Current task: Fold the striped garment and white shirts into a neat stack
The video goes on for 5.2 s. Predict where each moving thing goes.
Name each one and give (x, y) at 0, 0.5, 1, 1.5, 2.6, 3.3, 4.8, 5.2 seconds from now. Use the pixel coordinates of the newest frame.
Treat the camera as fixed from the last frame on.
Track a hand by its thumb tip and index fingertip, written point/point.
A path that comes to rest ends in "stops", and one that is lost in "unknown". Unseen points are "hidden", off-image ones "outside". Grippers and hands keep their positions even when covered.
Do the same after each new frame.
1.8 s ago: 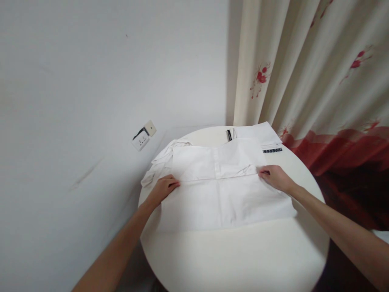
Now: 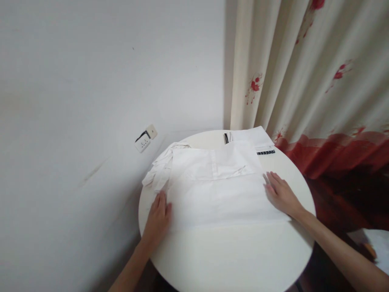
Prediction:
white shirt: (219, 185) (217, 186) (220, 217) stops
left hand: (170, 204)/(167, 193) (163, 220)/(161, 225) (154, 250)/(151, 240) (210, 226)/(211, 206) (217, 233)/(219, 213) (186, 228)/(186, 210) (212, 202)/(216, 195) (178, 203)/(174, 210)
right hand: (268, 186)/(266, 176) (277, 207)/(276, 207) (294, 246)/(292, 239) (232, 228)/(229, 206) (238, 226)/(235, 204) (226, 211)/(221, 191) (240, 195)/(232, 183) (258, 197)/(255, 197)

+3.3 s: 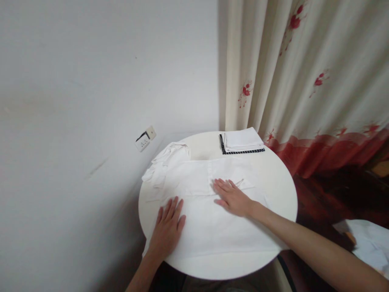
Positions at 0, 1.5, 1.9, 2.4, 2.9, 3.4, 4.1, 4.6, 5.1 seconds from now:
white shirt: (211, 205) (214, 205) (213, 206) (213, 205) (213, 206) (212, 207) (215, 223) (211, 197) (211, 196)
left hand: (183, 217)/(183, 202) (207, 194)/(211, 187) (176, 196)/(172, 202) (175, 198)/(177, 194) (189, 214)/(190, 197) (169, 255)/(176, 226) (133, 265)/(147, 256) (163, 183)/(162, 189) (168, 180)/(168, 184)
right hand: (219, 200)/(215, 184) (231, 187)/(225, 177) (248, 189)/(245, 189) (246, 188)/(245, 186) (234, 204)/(230, 188) (272, 236)/(260, 213) (310, 237)/(298, 230) (254, 165)/(254, 167) (248, 167)/(249, 169)

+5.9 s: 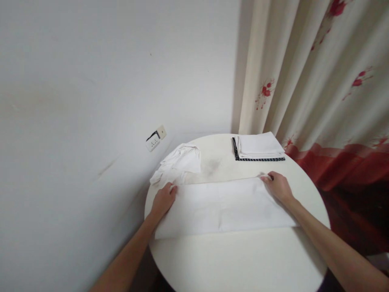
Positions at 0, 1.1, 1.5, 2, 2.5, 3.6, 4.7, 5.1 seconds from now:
white shirt: (222, 207) (223, 205) (225, 205) (226, 208) (224, 205) (227, 212) stops
left hand: (175, 187)/(174, 187) (191, 194)/(190, 185) (219, 213)/(220, 196) (189, 215)/(185, 198) (219, 196)/(219, 183) (229, 194)/(232, 183) (229, 194)/(232, 183) (209, 201)/(208, 187)
right hand: (263, 176)/(266, 180) (256, 185)/(254, 177) (234, 209)/(233, 192) (262, 190)/(263, 177) (234, 191)/(234, 179) (240, 195)/(237, 182) (235, 195)/(233, 183) unknown

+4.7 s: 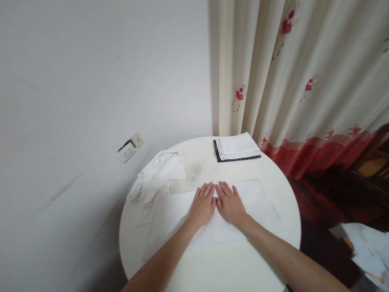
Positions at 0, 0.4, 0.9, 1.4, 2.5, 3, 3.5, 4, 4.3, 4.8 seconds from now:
white shirt: (213, 217) (214, 217) (215, 217) (217, 218) (214, 212) (211, 211) (213, 212) (214, 211) (215, 209) (217, 208)
left hand: (213, 198)/(215, 186) (193, 209)/(191, 194) (150, 239)/(148, 225) (160, 229)/(154, 234) (160, 217)/(168, 194) (163, 212)/(169, 189) (166, 210)/(169, 189) (177, 203)/(178, 182) (180, 199)/(179, 180) (192, 190)/(190, 177)

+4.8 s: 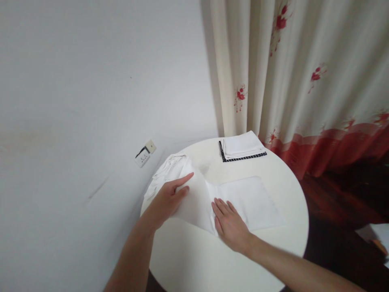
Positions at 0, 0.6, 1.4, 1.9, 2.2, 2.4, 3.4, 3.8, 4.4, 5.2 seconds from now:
white shirt: (219, 203) (233, 202) (244, 200) (248, 203) (248, 204) (248, 205) (247, 205) (246, 205) stops
left hand: (192, 186)/(193, 175) (225, 174)/(224, 168) (225, 188)/(230, 180) (239, 203)/(241, 188) (239, 204)/(241, 190) (238, 204)/(241, 191) (239, 205)/(243, 193) (226, 180)/(227, 178) (221, 184)/(224, 179) (240, 209)/(243, 197)
right hand: (217, 219)/(211, 204) (239, 179)/(227, 181) (259, 190)/(251, 179) (265, 188)/(264, 178) (267, 188)/(265, 178) (267, 190)/(266, 180) (248, 191)/(248, 179) stops

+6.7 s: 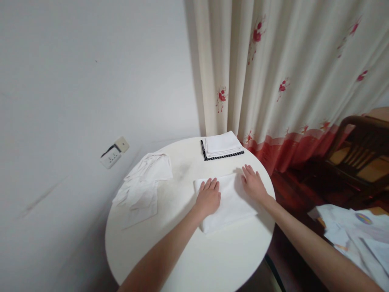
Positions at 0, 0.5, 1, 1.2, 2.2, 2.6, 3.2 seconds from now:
white shirt: (226, 201) (222, 201) (225, 199) (226, 199) (224, 181) (221, 156) (224, 132)
left hand: (219, 192)/(220, 183) (220, 187)/(221, 177) (242, 214)/(238, 196) (241, 213)/(239, 196) (201, 178)/(198, 172) unknown
right hand: (241, 178)/(240, 169) (238, 204)/(236, 190) (241, 188)/(240, 189) (238, 189)/(241, 192) (224, 163)/(221, 161) (223, 138)/(221, 137) (233, 125)/(233, 126)

